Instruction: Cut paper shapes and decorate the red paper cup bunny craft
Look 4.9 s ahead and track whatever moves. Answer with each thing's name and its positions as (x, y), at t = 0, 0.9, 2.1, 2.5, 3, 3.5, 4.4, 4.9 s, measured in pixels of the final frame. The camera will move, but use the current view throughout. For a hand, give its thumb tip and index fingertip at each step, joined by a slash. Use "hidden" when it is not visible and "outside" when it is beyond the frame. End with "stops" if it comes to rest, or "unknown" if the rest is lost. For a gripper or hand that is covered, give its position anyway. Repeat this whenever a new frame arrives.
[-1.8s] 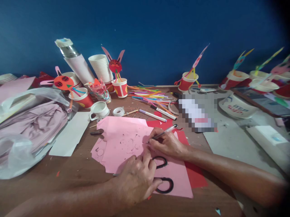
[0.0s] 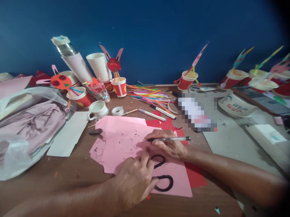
right hand: (152, 142)/(146, 140) (150, 134)/(148, 131) (149, 140)/(153, 143) stops

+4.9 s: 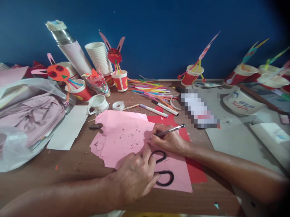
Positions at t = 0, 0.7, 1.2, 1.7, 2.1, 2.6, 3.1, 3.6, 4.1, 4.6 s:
black and clear pen: (168, 131) (168, 131) (170, 130) (170, 131) (171, 128) (170, 132) (166, 128) (171, 126) (175, 119) (172, 123)
left hand: (156, 174)/(150, 163) (157, 175)/(150, 163) (156, 175)/(150, 163) (157, 176)/(150, 164) (157, 175)/(150, 162) (158, 177)/(151, 160) (160, 179)/(154, 158) (150, 161)/(152, 159) (99, 133)/(103, 129) (95, 132)/(99, 125)
right hand: (151, 135)/(155, 138) (152, 135)/(156, 138) (154, 134)/(157, 137) (153, 135)/(157, 137) (153, 131)/(153, 130) (156, 125)/(150, 116) (149, 129)/(142, 125) (155, 128)/(148, 126) (161, 123)/(160, 121) (159, 127)/(157, 125)

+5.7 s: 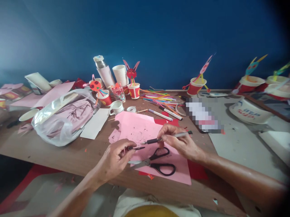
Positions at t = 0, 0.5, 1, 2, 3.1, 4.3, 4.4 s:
black and clear pen: (167, 137) (165, 141) (165, 146) (106, 129) (111, 131) stops
black pen cap: (138, 148) (134, 149) (146, 152) (99, 135) (107, 136) stops
white marker with black end: (172, 113) (172, 113) (172, 113) (172, 113) (170, 113) (173, 128) (172, 132)
black marker cap: (162, 107) (162, 107) (162, 107) (162, 107) (161, 108) (150, 140) (147, 144)
left hand: (132, 150)/(136, 147) (136, 151)/(139, 148) (142, 154)/(142, 154) (103, 133)/(103, 131) (146, 130)/(150, 129) (152, 142)/(148, 149) (149, 146)/(144, 154)
right hand: (162, 137)/(160, 140) (160, 141)/(159, 145) (158, 145)/(158, 151) (167, 120)/(165, 117) (174, 114)/(174, 114) (156, 137)/(153, 138) (160, 138)/(157, 136)

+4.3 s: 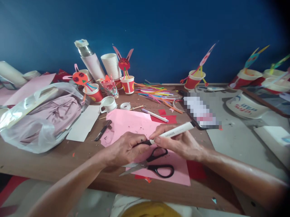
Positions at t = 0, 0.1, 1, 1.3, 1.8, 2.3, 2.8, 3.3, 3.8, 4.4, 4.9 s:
white marker with black end: (174, 131) hidden (167, 118) (162, 118) (157, 122) (155, 123) (156, 123) (156, 123) (155, 120) (158, 123) (157, 120)
left hand: (150, 145)/(145, 153) (146, 151)/(140, 159) (149, 160)/(151, 157) (148, 161)/(152, 157) (150, 160)/(152, 157) (150, 159)/(152, 157) (150, 160)/(152, 156) (150, 159)/(152, 156) (150, 161)/(152, 157) (149, 163)/(151, 157) (149, 161)/(152, 155)
right hand: (154, 142)/(151, 142) (159, 143)/(156, 141) (154, 127)/(155, 128) (155, 130)/(157, 133) (154, 133)/(157, 135) (153, 134)/(156, 136) (154, 134)/(157, 136) (155, 134)/(158, 135) (154, 130)/(157, 130) (153, 132)/(155, 131) (156, 130)/(159, 133)

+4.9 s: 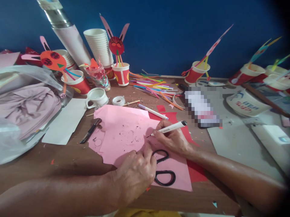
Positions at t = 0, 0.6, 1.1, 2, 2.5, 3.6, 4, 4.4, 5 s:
white marker with black end: (169, 128) (167, 130) (167, 130) (169, 129) (169, 134) stops
left hand: (147, 167)/(150, 158) (149, 166)/(150, 158) (148, 166)/(150, 157) (147, 164)/(151, 156) (149, 163)/(150, 155) (150, 165)/(151, 157) (149, 163)/(149, 163) (139, 147)/(143, 146) (144, 159)/(145, 143)
right hand: (155, 131)/(159, 134) (153, 135)/(155, 135) (154, 135)/(156, 135) (155, 133)/(159, 135) (155, 136)/(158, 137) stops

